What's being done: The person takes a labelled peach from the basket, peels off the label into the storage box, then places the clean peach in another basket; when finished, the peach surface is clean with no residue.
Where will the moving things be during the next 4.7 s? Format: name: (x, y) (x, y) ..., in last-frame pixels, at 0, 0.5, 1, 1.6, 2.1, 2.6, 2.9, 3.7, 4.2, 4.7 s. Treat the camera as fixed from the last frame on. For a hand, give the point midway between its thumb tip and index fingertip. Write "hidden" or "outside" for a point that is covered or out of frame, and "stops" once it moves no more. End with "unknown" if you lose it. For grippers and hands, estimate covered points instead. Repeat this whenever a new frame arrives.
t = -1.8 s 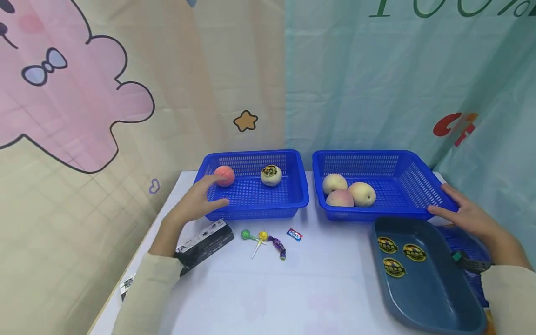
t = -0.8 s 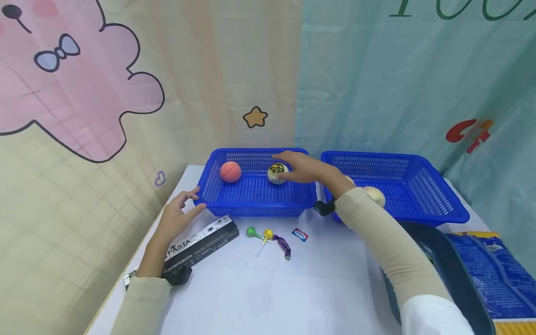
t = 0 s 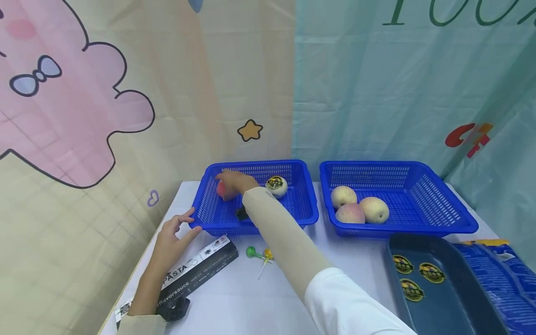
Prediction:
pink and cream peach: (224, 189) (232, 193) (234, 198) (255, 202) (325, 276) (325, 274) (325, 274) (332, 276) stops
black and gold oval label: hidden hidden hidden (251, 191) (319, 268) (319, 268) (319, 268) (333, 274) (334, 275) (426, 279)
right hand: (218, 189) (225, 192) (225, 197) (246, 202) (316, 274) (327, 268) (341, 269) (337, 269) (337, 271) (425, 270)

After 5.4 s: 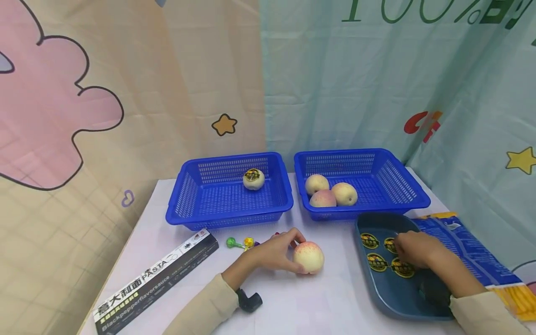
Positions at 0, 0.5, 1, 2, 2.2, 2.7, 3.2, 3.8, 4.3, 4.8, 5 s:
pink and cream peach: (309, 258) (309, 258) (310, 259) (364, 191) (370, 197) stops
left hand: (304, 259) (304, 259) (306, 260) (369, 190) (377, 196) (354, 196) (216, 198) (169, 221) stops
right hand: (400, 257) (397, 257) (405, 191) (413, 190) (413, 190) (414, 190) (406, 181) (311, 169) (255, 165) (247, 183) (248, 186)

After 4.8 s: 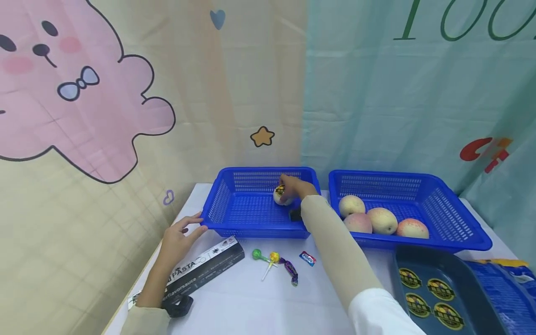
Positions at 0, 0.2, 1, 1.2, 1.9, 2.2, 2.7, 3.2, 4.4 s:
pale yellow peach: (283, 195) (283, 197) (324, 247) (339, 273) stops
black and gold oval label: (281, 190) (280, 191) (329, 244) (342, 268) (343, 273) (343, 272) (343, 272) (342, 272) (424, 331)
left hand: (201, 225) (201, 224) (200, 222) (200, 222) (197, 216) (233, 230) (330, 272) (340, 277) (339, 276)
right hand: (278, 194) (278, 197) (320, 247) (335, 273) (335, 276) (347, 268) (347, 267) (344, 268) (426, 321)

